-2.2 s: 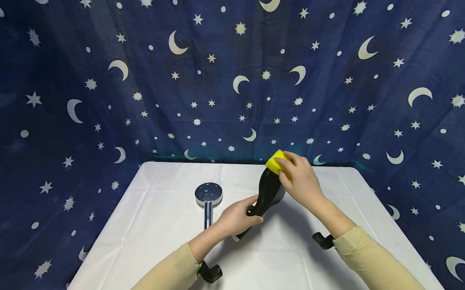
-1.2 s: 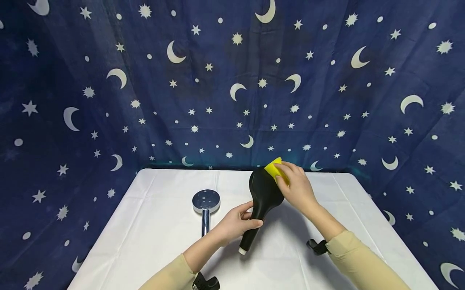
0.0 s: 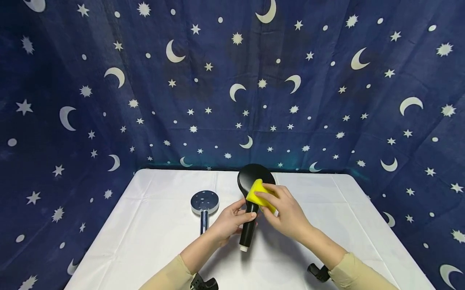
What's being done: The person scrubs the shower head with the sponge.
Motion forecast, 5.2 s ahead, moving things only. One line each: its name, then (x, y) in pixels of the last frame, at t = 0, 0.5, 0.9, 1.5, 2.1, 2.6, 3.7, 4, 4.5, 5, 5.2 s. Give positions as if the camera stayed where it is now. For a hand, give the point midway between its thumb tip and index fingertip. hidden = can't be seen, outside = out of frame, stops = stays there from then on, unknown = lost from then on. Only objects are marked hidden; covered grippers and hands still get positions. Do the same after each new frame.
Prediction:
yellow sponge: (259, 194) (274, 181) (266, 184) (254, 215) (257, 203) (256, 200) (252, 226) (254, 194) (261, 177) (272, 164) (273, 165)
left hand: (255, 206) (257, 204) (255, 202) (247, 198) (249, 200) (250, 203) (248, 205) (250, 206) (249, 205) (252, 211) (253, 211)
right hand: (262, 199) (276, 187) (266, 193) (258, 223) (261, 210) (261, 208) (258, 230) (260, 199) (266, 181) (276, 164) (279, 163)

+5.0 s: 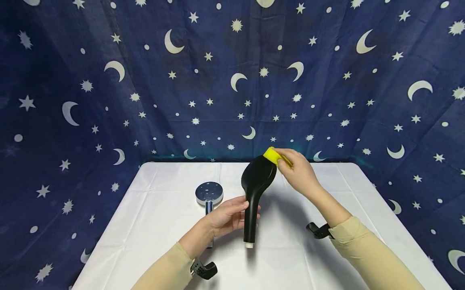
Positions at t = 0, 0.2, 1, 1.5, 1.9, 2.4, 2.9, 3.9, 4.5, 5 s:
yellow sponge: (274, 155) (276, 156) (261, 156) (256, 165) (249, 176) (271, 156) (263, 163) (258, 181) (254, 172) (265, 170)
left hand: (255, 201) (256, 202) (262, 198) (261, 202) (259, 199) (259, 197) (253, 193) (251, 189) (255, 194) (251, 192)
right hand: (278, 155) (281, 154) (262, 163) (261, 174) (255, 182) (273, 160) (266, 170) (266, 183) (261, 175) (268, 174)

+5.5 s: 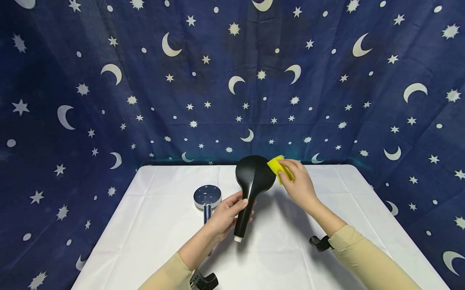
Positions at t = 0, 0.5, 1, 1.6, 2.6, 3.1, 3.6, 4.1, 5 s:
yellow sponge: (278, 167) (283, 168) (274, 169) (257, 175) (272, 155) (267, 159) (252, 177) (259, 168) (254, 170)
left hand: (250, 197) (251, 194) (253, 200) (256, 203) (258, 204) (258, 201) (258, 204) stops
right hand: (279, 168) (286, 163) (277, 167) (261, 181) (274, 152) (267, 160) (254, 183) (261, 174) (260, 174)

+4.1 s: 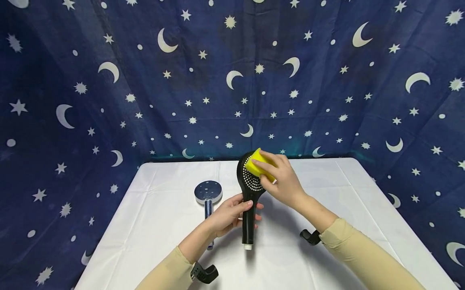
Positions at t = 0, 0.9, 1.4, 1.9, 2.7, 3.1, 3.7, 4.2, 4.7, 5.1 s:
yellow sponge: (257, 164) (252, 166) (251, 173) (267, 160) (252, 184) (259, 182) (265, 173) (261, 187) (262, 179) (265, 165)
left hand: (257, 199) (257, 200) (256, 200) (256, 203) (252, 196) (250, 193) (249, 196) (246, 192) (248, 194) (250, 195)
right hand: (259, 170) (258, 169) (253, 181) (267, 167) (257, 191) (262, 190) (271, 181) (263, 195) (264, 187) (268, 175)

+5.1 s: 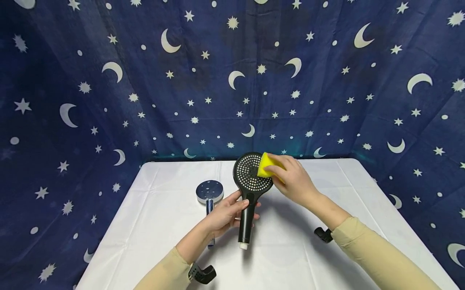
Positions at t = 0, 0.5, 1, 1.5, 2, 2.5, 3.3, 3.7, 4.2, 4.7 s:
black shower head: (250, 194) (252, 194) (246, 188) (243, 185) (242, 185) (241, 189) (236, 187) (240, 189) (239, 188) (236, 187)
yellow sponge: (267, 165) (251, 176) (255, 188) (249, 203) (251, 199) (249, 200) (247, 222) (248, 210) (251, 186) (247, 214)
left hand: (252, 195) (254, 196) (247, 187) (244, 186) (244, 189) (243, 191) (237, 185) (236, 186) (229, 181) (228, 180)
right hand: (270, 175) (253, 187) (258, 199) (253, 215) (257, 208) (253, 211) (254, 228) (255, 217) (256, 197) (254, 218)

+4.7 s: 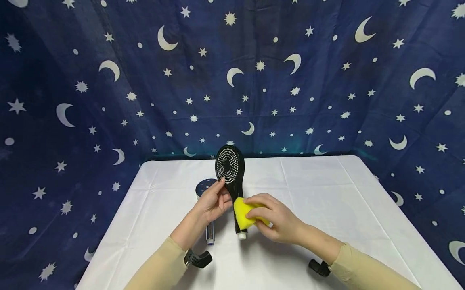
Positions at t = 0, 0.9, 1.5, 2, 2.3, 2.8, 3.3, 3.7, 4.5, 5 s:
black shower head: (235, 186) (235, 191) (233, 194) (240, 201) (239, 195) (233, 191) (240, 192) (234, 190) (242, 193) (249, 197)
yellow sponge: (246, 213) (243, 222) (240, 225) (243, 171) (242, 183) (239, 230) (248, 184) (245, 227) (246, 203) (288, 165)
left hand: (227, 179) (226, 175) (227, 177) (236, 180) (233, 175) (222, 172) (228, 179) (222, 179) (235, 185) (239, 185)
right hand: (253, 217) (251, 228) (249, 229) (247, 180) (248, 190) (249, 234) (253, 195) (254, 227) (253, 208) (293, 170)

